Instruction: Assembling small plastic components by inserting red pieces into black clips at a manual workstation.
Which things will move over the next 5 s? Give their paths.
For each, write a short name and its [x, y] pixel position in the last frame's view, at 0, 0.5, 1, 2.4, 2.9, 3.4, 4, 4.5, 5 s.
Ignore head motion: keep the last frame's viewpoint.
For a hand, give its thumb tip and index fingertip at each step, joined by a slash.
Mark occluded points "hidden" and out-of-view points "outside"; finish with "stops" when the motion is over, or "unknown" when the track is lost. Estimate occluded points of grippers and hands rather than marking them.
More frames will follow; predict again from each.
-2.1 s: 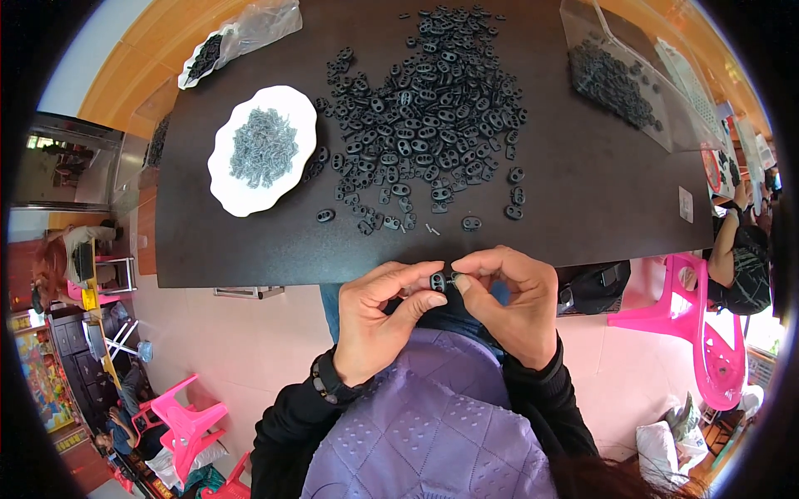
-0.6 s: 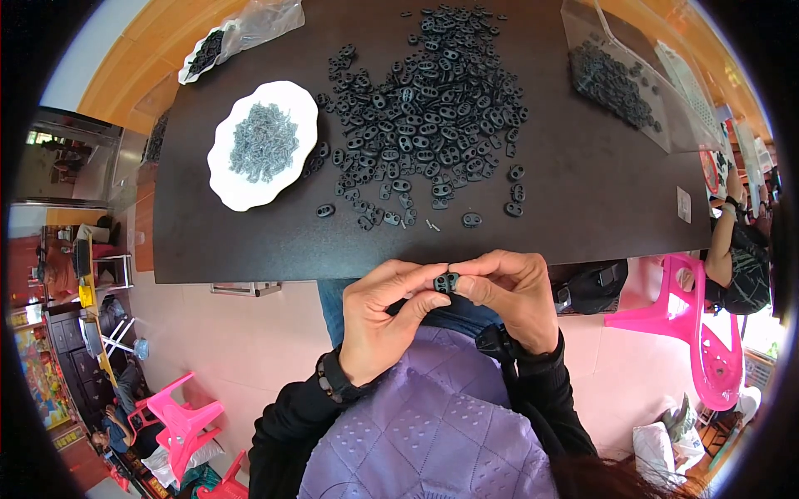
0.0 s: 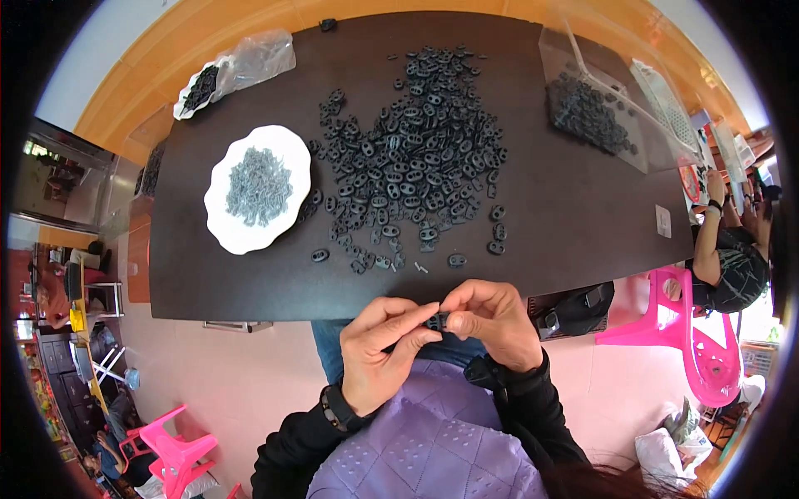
black oval two-hole clip: [436, 321] [447, 316] [439, 310] [661, 88] hidden hidden hidden hidden hidden
small black plastic insert: hidden hidden hidden hidden hidden hidden [470, 199] [432, 287] [423, 285]
left hand: [436, 337]/[435, 306] [445, 331]/[443, 300] [442, 324]/[441, 296] [400, 301]/[403, 283] [386, 295]/[392, 280] [391, 296]/[395, 284] [386, 291]/[394, 279] [433, 303]/[430, 297] [413, 298]/[416, 291]
right hand: [448, 320]/[440, 303] [467, 310]/[424, 310] [459, 302]/[424, 301] [657, 98]/[661, 85] [612, 80]/[614, 80] [481, 208]/[489, 197] [480, 203]/[477, 201] [440, 291]/[437, 281] [430, 294]/[434, 290]

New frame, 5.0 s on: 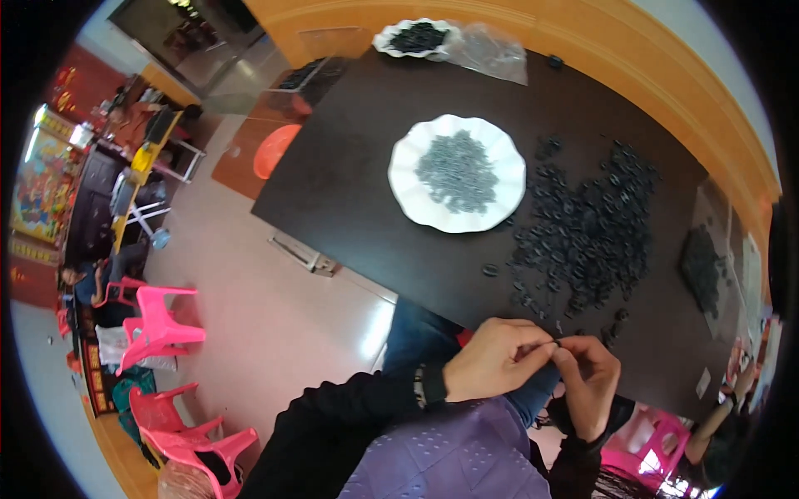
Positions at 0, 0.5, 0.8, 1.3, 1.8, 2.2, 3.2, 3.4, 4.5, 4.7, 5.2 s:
small black plastic insert: [557, 342] [566, 351] [572, 350] [576, 356] [572, 359] [562, 352] [553, 339] stops
tiny metal spring: hidden hidden hidden hidden hidden [539, 323] [545, 343] [545, 344] [551, 346] stops
left hand: [548, 348]/[550, 344] [509, 314]/[509, 309] [487, 300]/[488, 289] [536, 328]/[534, 313] [528, 316]/[531, 309] [526, 320]/[530, 315] [543, 340]/[552, 311] [541, 343]/[552, 312] [548, 339]/[551, 320] [541, 335]/[542, 331] [544, 347]/[546, 347]
right hand: [556, 351]/[559, 349] [568, 354]/[568, 353] [573, 356]/[572, 354] [578, 362]/[578, 360] [573, 365]/[573, 363] [563, 357]/[564, 352] [559, 347]/[559, 339] stops

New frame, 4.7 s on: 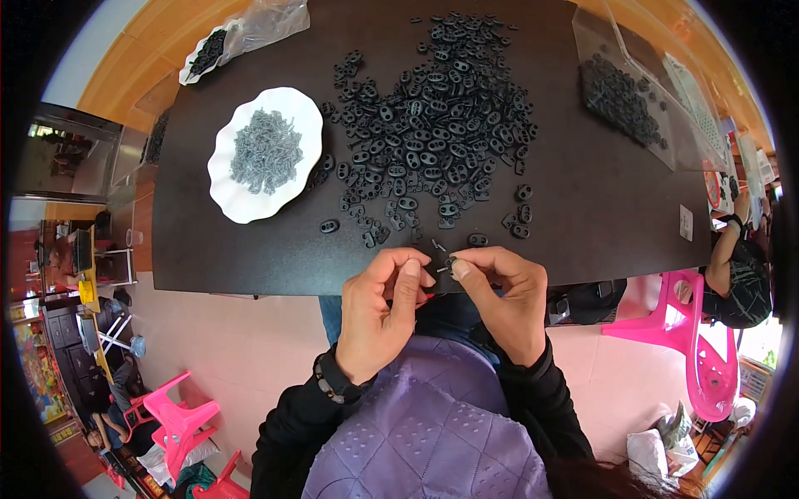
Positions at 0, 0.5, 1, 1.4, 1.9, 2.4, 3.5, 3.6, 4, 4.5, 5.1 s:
small black plastic insert: [451, 263] [451, 265] [462, 263] [496, 260] [507, 263] [502, 255] [495, 225] [495, 222] [492, 219] [474, 251] [457, 261]
black oval two-hole clip: hidden hidden hidden hidden hidden [436, 237] [461, 230] [457, 233] [437, 237] [439, 253] [430, 258]
tiny metal spring: [442, 269] [445, 271] [453, 268] [488, 265] [497, 268] [492, 259] [487, 230] [487, 226] [483, 225] [463, 258] [448, 268]
left hand: [418, 266]/[424, 259] [431, 276]/[441, 273] [417, 274]/[426, 265] [411, 249]/[412, 228] [452, 213]/[439, 194] [435, 256]/[432, 199] [454, 249]/[458, 171] [453, 250]/[449, 173] [431, 238]/[432, 213] [432, 254]/[436, 236] [440, 281]/[430, 235]
right hand: [461, 267]/[455, 260] [461, 268]/[457, 260] [469, 268]/[463, 261] [506, 263]/[499, 253] [515, 266]/[510, 255] [513, 257]/[505, 248] [503, 230]/[491, 223] [507, 222]/[495, 216] [502, 220]/[488, 213] [487, 248]/[470, 245] [469, 258]/[455, 254]

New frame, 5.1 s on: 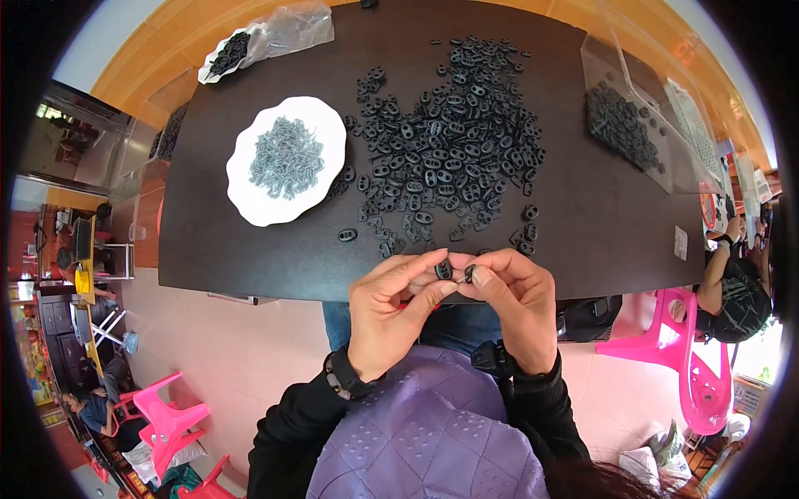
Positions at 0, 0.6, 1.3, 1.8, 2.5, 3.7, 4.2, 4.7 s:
small black plastic insert: [469, 273] [464, 274] [456, 281] [457, 288] hidden hidden hidden hidden
black oval two-hole clip: [443, 269] [441, 282] [445, 287] [448, 290] [461, 308] [689, 117] hidden hidden
left hand: [452, 291]/[444, 248] [443, 298]/[438, 264] [445, 303]/[442, 268] [445, 306]/[445, 275] [456, 320]/[460, 291] [440, 302]/[444, 274] [423, 287]/[432, 274] [421, 287]/[435, 272]
right hand: [480, 270]/[467, 267] [474, 274]/[468, 272] [467, 280]/[461, 279] [463, 287]/[456, 283] [482, 301]/[442, 298] [688, 129]/[687, 116] [636, 90]/[636, 92] [475, 250]/[471, 238]

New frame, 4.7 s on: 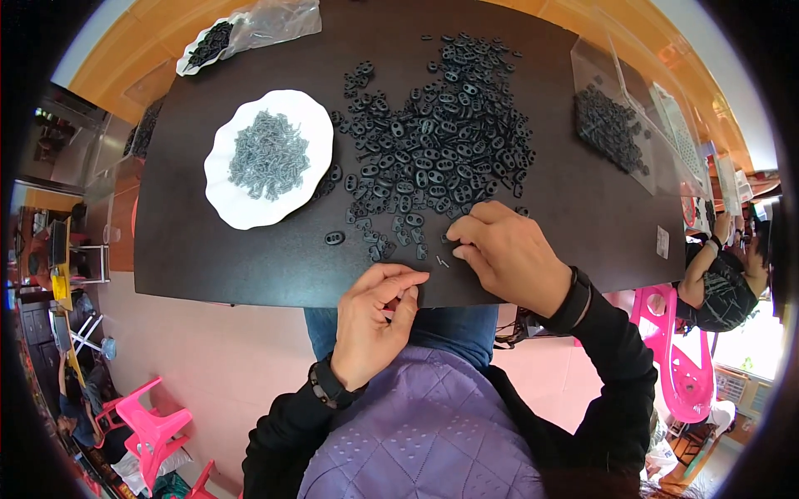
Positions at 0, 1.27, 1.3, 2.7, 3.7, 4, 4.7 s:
small black plastic insert: hidden [436, 299] [439, 304] [470, 290] [448, 297] [449, 300] [446, 309]
tiny metal spring: [442, 262] [442, 262] [442, 262] [448, 262] [455, 262] [453, 271] [450, 280]
left hand: [412, 290]/[426, 275] [423, 289]/[433, 299] [427, 293]/[436, 306] [431, 282]/[437, 254] [428, 288]/[431, 262] [433, 282]/[428, 264] [412, 262]/[413, 257]
right hand: [465, 252]/[462, 240] [466, 290]/[452, 282] [468, 298]/[452, 292] [480, 298]/[484, 289] [456, 302]/[461, 294] [459, 304]/[464, 297] [457, 315]/[461, 306]

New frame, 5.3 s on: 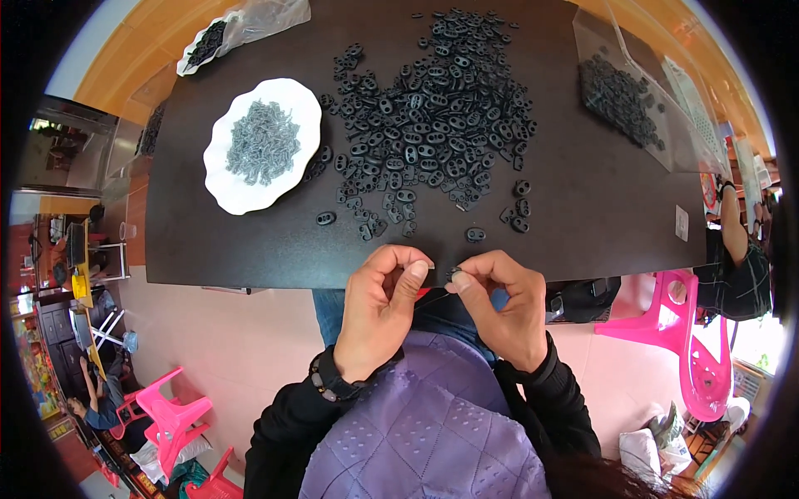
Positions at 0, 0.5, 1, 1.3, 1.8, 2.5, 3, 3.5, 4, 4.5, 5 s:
small black plastic insert: [454, 272] [447, 277] [445, 279] [446, 280] [447, 274] [459, 257] [456, 260] [451, 261] [437, 269] stops
tiny metal spring: [432, 267] [439, 278] hidden hidden hidden [423, 248] [423, 248] [427, 260] [431, 272] [430, 276] hidden
left hand: [425, 266]/[428, 269] [429, 272]/[429, 272] [431, 275]/[429, 275] [433, 277]/[428, 280] [431, 274]/[432, 272] [394, 243]/[399, 233] [412, 254]/[398, 245] [401, 251]/[397, 250] [421, 261]/[413, 267] [422, 264]/[413, 268] [424, 267]/[413, 270]
right hand: [461, 279]/[461, 276] [457, 281]/[456, 280] [455, 282]/[455, 282] [452, 287]/[454, 289] [456, 279]/[454, 284] [465, 261]/[461, 261] [463, 263]/[460, 264] [458, 266]/[455, 267] [445, 273]/[447, 276] stops

